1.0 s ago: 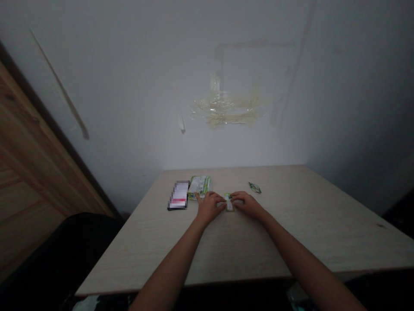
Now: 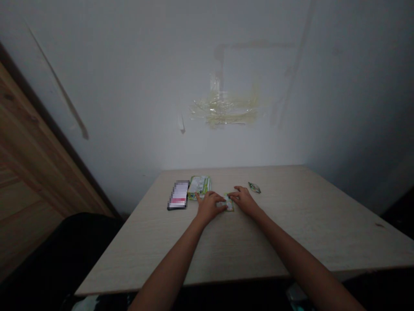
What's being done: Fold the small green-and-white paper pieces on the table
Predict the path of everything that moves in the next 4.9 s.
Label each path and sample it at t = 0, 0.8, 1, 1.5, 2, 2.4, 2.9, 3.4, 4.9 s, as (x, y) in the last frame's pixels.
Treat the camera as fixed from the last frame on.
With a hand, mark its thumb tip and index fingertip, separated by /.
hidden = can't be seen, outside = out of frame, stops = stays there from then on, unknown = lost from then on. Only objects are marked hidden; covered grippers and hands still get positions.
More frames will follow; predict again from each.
left hand: (227, 207)/(226, 202) (226, 206)/(225, 201) (226, 207)/(221, 197) (224, 207)/(224, 195) (223, 204)/(225, 193) (219, 200)/(219, 200) (217, 197)/(220, 198) (218, 201)/(220, 201) (225, 207)/(222, 198)
right hand: (231, 197)/(228, 194) (231, 201)/(229, 194) (232, 201)/(232, 196) (233, 200)/(232, 194) (234, 200)/(233, 197) (234, 199)/(234, 198) (236, 196)/(236, 197) (235, 204)/(233, 204) (233, 204)/(234, 200)

